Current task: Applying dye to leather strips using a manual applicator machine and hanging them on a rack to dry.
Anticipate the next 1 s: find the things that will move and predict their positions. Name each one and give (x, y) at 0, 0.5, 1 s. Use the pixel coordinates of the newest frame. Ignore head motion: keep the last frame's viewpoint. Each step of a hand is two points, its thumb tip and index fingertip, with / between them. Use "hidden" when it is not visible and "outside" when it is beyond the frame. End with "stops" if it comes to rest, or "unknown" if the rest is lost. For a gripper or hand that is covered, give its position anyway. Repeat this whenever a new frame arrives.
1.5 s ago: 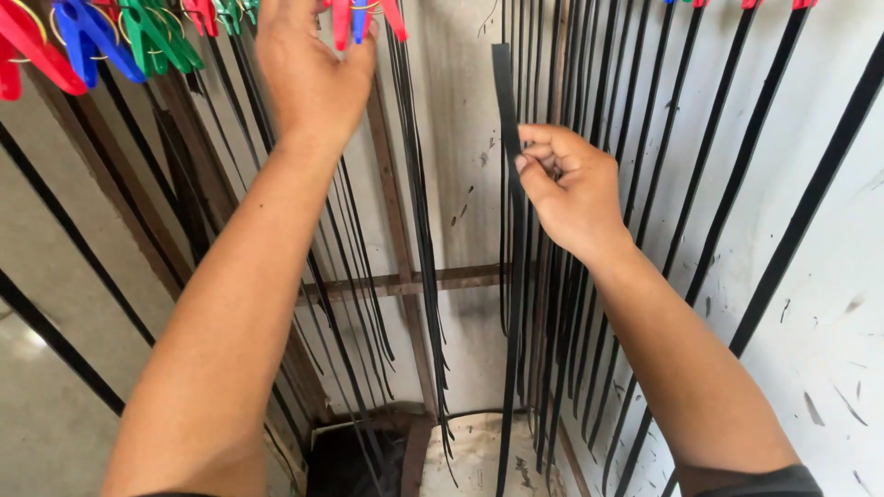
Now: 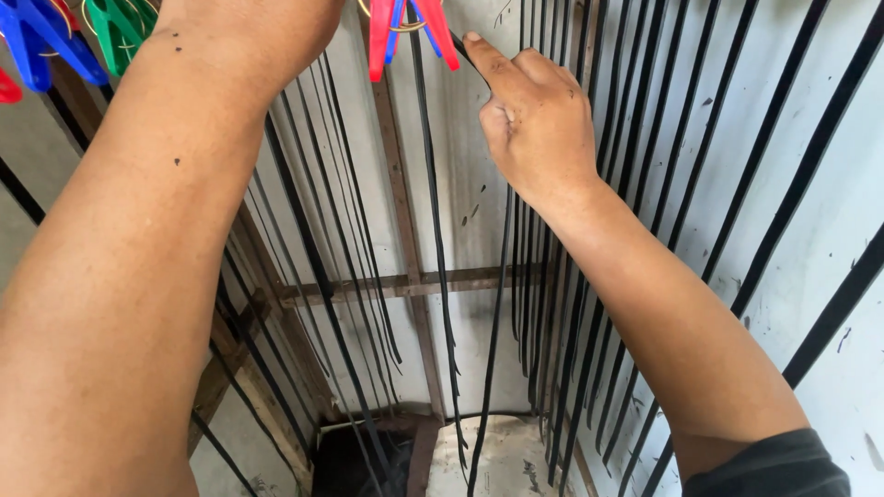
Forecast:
black leather strip: (499, 283) (493, 278) (479, 280)
right hand: (506, 95)/(473, 39) (487, 105)/(451, 43) (469, 102)/(438, 26)

